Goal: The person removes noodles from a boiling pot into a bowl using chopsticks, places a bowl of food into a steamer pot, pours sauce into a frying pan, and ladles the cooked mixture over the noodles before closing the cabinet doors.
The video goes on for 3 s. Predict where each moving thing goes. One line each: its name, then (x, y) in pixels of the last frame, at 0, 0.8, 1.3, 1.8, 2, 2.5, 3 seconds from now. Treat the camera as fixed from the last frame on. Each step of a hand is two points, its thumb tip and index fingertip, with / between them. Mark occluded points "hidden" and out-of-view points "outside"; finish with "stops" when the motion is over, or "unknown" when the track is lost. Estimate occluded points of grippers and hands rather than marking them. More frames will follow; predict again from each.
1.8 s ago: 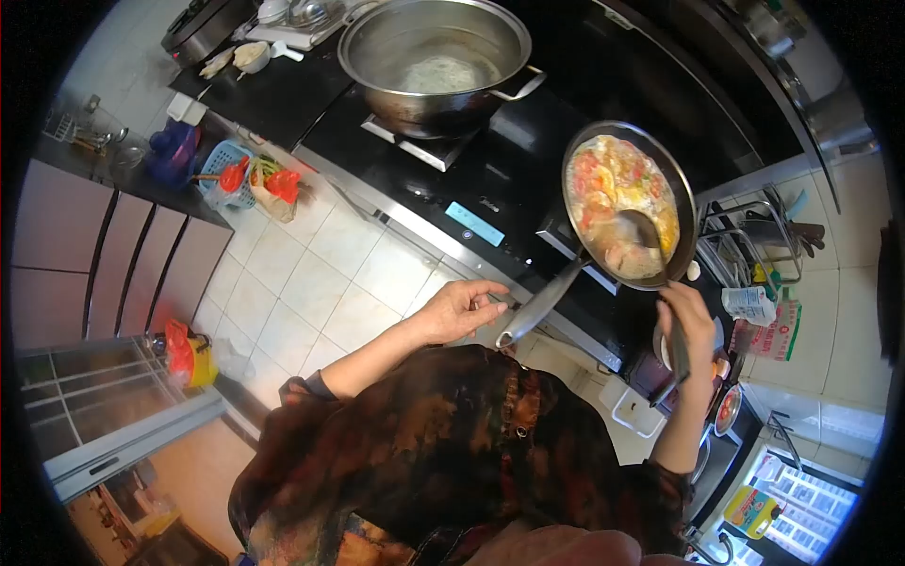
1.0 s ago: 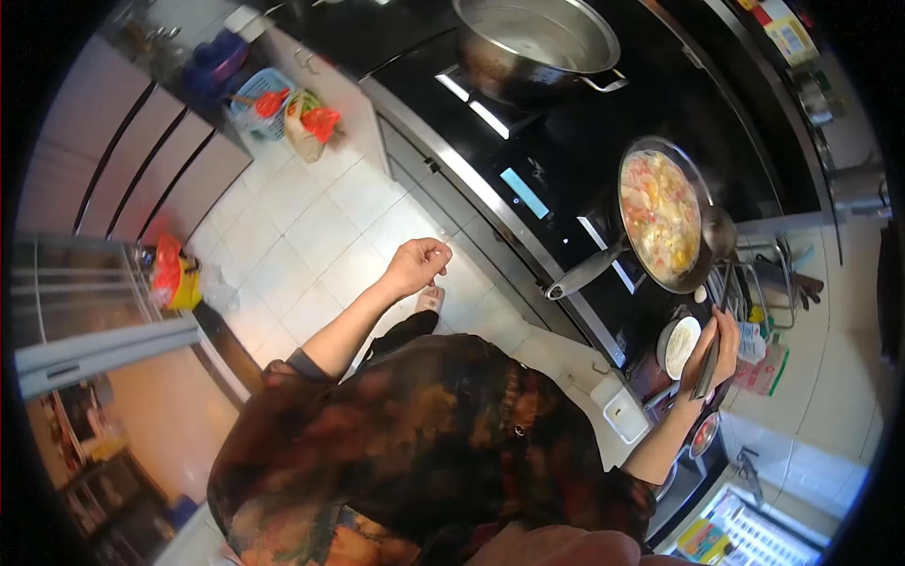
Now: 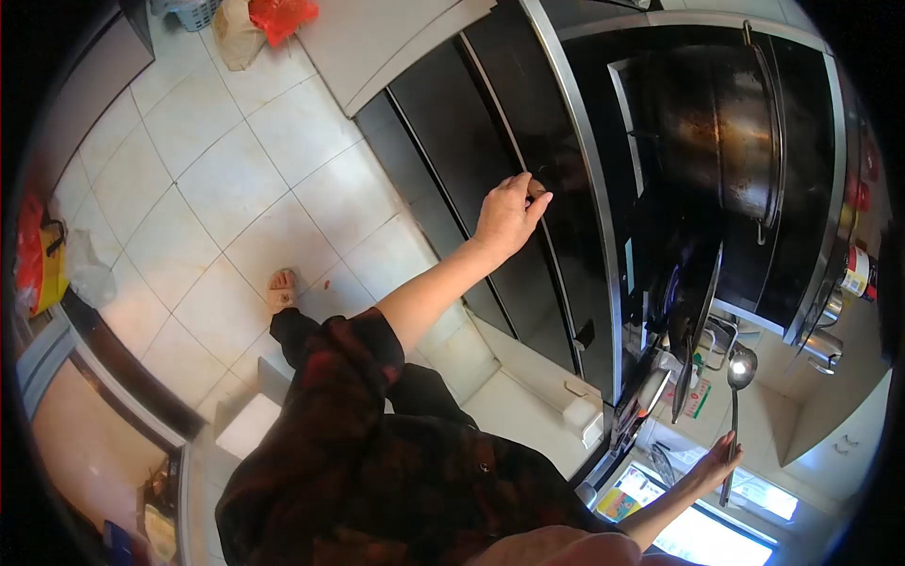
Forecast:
steel ladle: (735, 410) (710, 383) (672, 495) (651, 396) (648, 386) (658, 368) (658, 368)
left hand: (551, 196)/(535, 194) (520, 281)/(509, 266) (537, 319)/(517, 307) (616, 368)/(604, 355) (629, 377)/(623, 363) (629, 379)/(618, 366) (618, 385)/(604, 373)
right hand: (743, 453)/(739, 442) (733, 451)/(729, 436) (668, 520)/(666, 508) (658, 425)/(656, 418) (654, 421)/(651, 411) (640, 437)/(636, 434) (635, 417)/(634, 419)

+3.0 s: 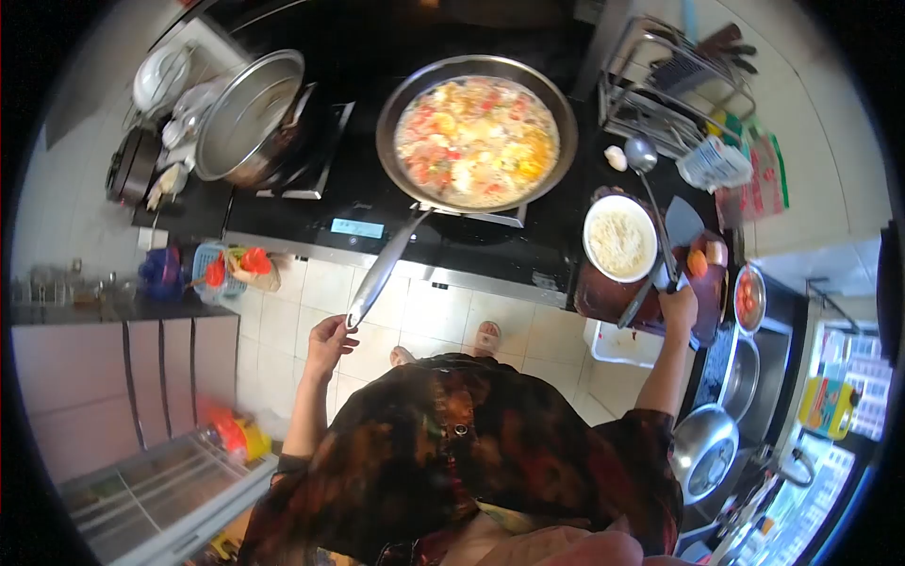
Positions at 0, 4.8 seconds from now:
left hand: (346, 323)/(349, 319) (143, 89)/(138, 90)
right hand: (665, 290)/(678, 291) (110, 310)/(125, 295)

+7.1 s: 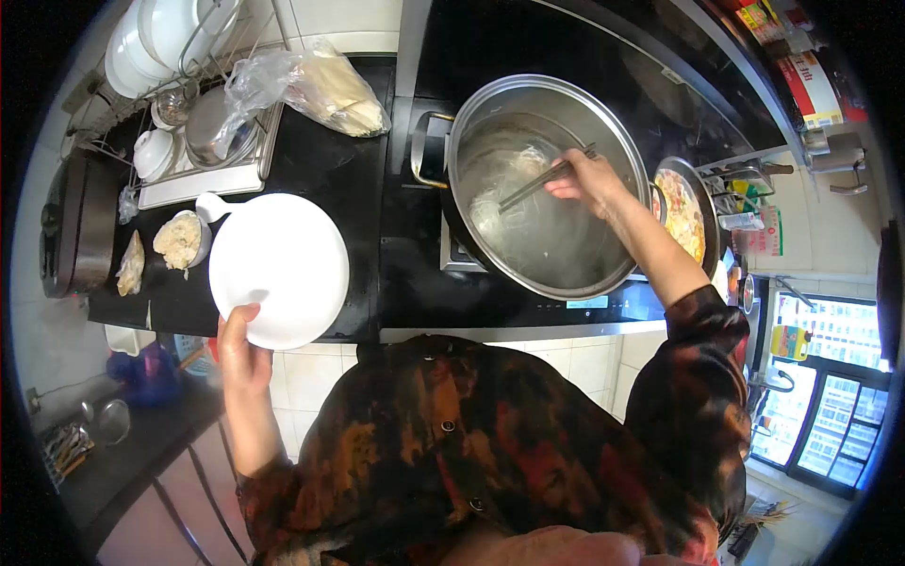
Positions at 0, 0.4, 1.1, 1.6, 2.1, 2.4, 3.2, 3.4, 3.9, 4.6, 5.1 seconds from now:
long dark chopsticks: (544, 180) (543, 179) (595, 168) (758, 102) (812, 112) (710, 193) (595, 177) (572, 154) (517, 179) (632, 165) (777, 94)
large white bowl: (279, 270) (276, 264) (358, 240) (457, 212) (511, 208) (495, 215) (424, 203) (369, 216) (335, 212) (371, 224) (454, 227)
cooked noodles: (492, 209) (483, 215) (510, 156) (640, 62) (687, 69) (489, 234) (466, 203) (407, 211) (372, 209) (396, 224) (453, 235)
left hand: (250, 308)/(247, 279) (249, 300)/(246, 274) (300, 273)/(310, 240) (392, 207)/(406, 203) (466, 199)/(461, 199) (439, 216)/(447, 208) (353, 225)/(367, 205) (292, 247)/(313, 224) (257, 244)/(280, 224) (297, 245)/(317, 226) (391, 227)/(407, 215)
right hand: (566, 152)/(556, 164) (578, 144)/(566, 157) (652, 173)/(634, 172) (803, 157)/(791, 140) (858, 181)/(847, 158) (806, 227)/(777, 207) (644, 152)/(627, 160) (605, 116)/(598, 130) (560, 143)/(548, 152) (689, 165)/(674, 166) (850, 167)/(842, 147)

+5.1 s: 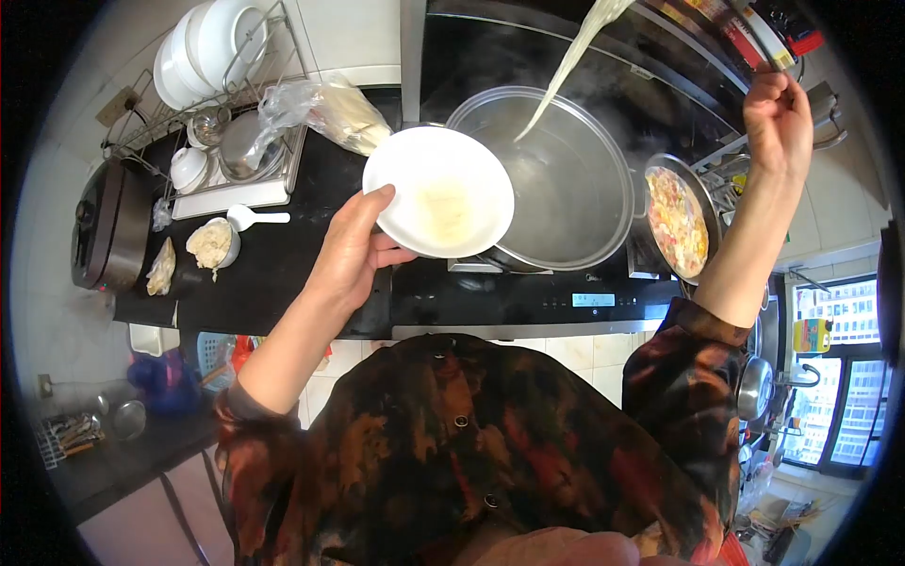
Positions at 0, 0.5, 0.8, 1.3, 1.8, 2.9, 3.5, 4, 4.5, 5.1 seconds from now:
long dark chopsticks: (700, 41) (616, 108) (551, 155) (548, 144) (541, 174) (590, 172) (740, 51) (578, 131) (524, 183) (582, 166)
large white bowl: (438, 192) (441, 192) (389, 197) (364, 196) (357, 196) (365, 215) (399, 234) (398, 252) (379, 242) (409, 280)
cooked noodles: (444, 211) (442, 216) (439, 203) (406, 203) (393, 198) (396, 220) (422, 243) (421, 257) (402, 238) (427, 299)
left hand: (386, 187)/(403, 190) (385, 189)/(405, 193) (324, 205)/(342, 198) (295, 207)/(315, 201) (288, 208)/(307, 203) (298, 230)/(315, 224) (341, 241)/(356, 235) (336, 263)/(351, 251) (317, 260)/(331, 250) (353, 307)/(353, 291)
right hand: (787, 79)/(771, 63) (701, 83)/(668, 87) (566, 147)/(567, 144) (566, 107)/(560, 124) (543, 139)/(544, 157) (637, 128)/(622, 145) (791, 86)/(772, 68) (611, 81)/(596, 103) (524, 147)/(525, 164) (624, 114)/(610, 132)

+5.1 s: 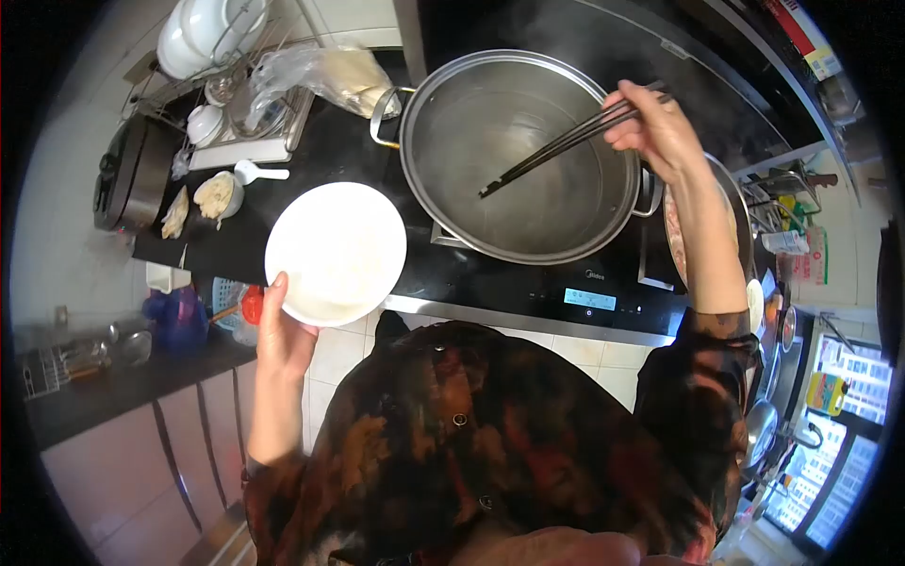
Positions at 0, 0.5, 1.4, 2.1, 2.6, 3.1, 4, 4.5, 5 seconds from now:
long dark chopsticks: (566, 143) (469, 85) (588, 425) (671, 506) (746, 443) (773, 338) (762, 321) stops
large white bowl: (335, 253) (318, 262) (294, 224) stops
perforated steel steamer plate: hidden hidden hidden (842, 354) (842, 354) (842, 354) (846, 348) (843, 340) (866, 353)
cooked noodles: (339, 276) (335, 262) (307, 232) stops
left hand: (279, 274)/(298, 256) (294, 280)/(305, 261) (300, 263)/(292, 245) (516, 376)/(518, 374) (628, 365)/(625, 362) (681, 369)/(673, 364) (762, 376)/(757, 369) (765, 378)/(759, 372) (766, 389)/(760, 381)
right hand: (624, 83)/(606, 105) (568, 35)/(504, 57) (632, 515)/(617, 489) (675, 553)/(674, 542) (747, 472)/(750, 466) (768, 358)/(770, 354) (852, 347)/(845, 348) (853, 344)/(852, 340) (871, 373)/(872, 369)

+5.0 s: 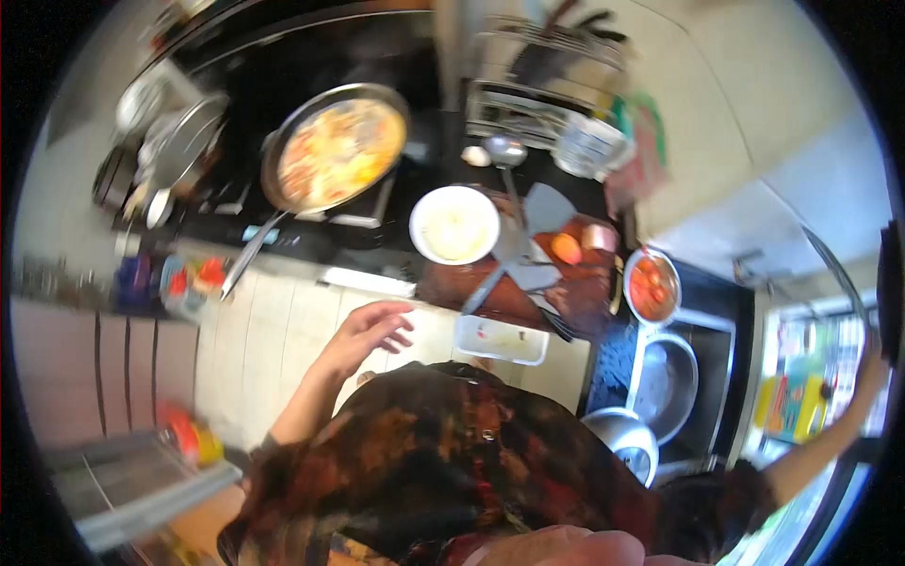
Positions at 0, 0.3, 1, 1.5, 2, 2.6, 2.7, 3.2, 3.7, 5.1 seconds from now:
perforated steel steamer plate: (841, 283) (541, 259) (159, 314) (176, 154) (208, 150) (196, 149) (197, 157) stops
small bowl of rice: (145, 193) (145, 193) (145, 193) (145, 193) (145, 193) (145, 193) (145, 193) (141, 194) (120, 160) (163, 161)
left hand: (399, 320)/(408, 312) (253, 344)/(315, 327) (143, 349)/(149, 334) (124, 273)/(135, 267) (133, 246)/(139, 245) (143, 209)/(147, 208) (145, 202)/(149, 201) (142, 204)/(146, 200) (112, 170)/(121, 167) (133, 188)/(142, 183)
right hand: (866, 324)/(868, 318) (730, 407)/(738, 358) (146, 323)/(136, 318) (149, 172)/(150, 161) (177, 162)/(179, 151) (158, 151)/(159, 141) (147, 148)/(149, 137) (137, 186)/(142, 176) (148, 211)/(154, 201) (238, 410)/(252, 412)

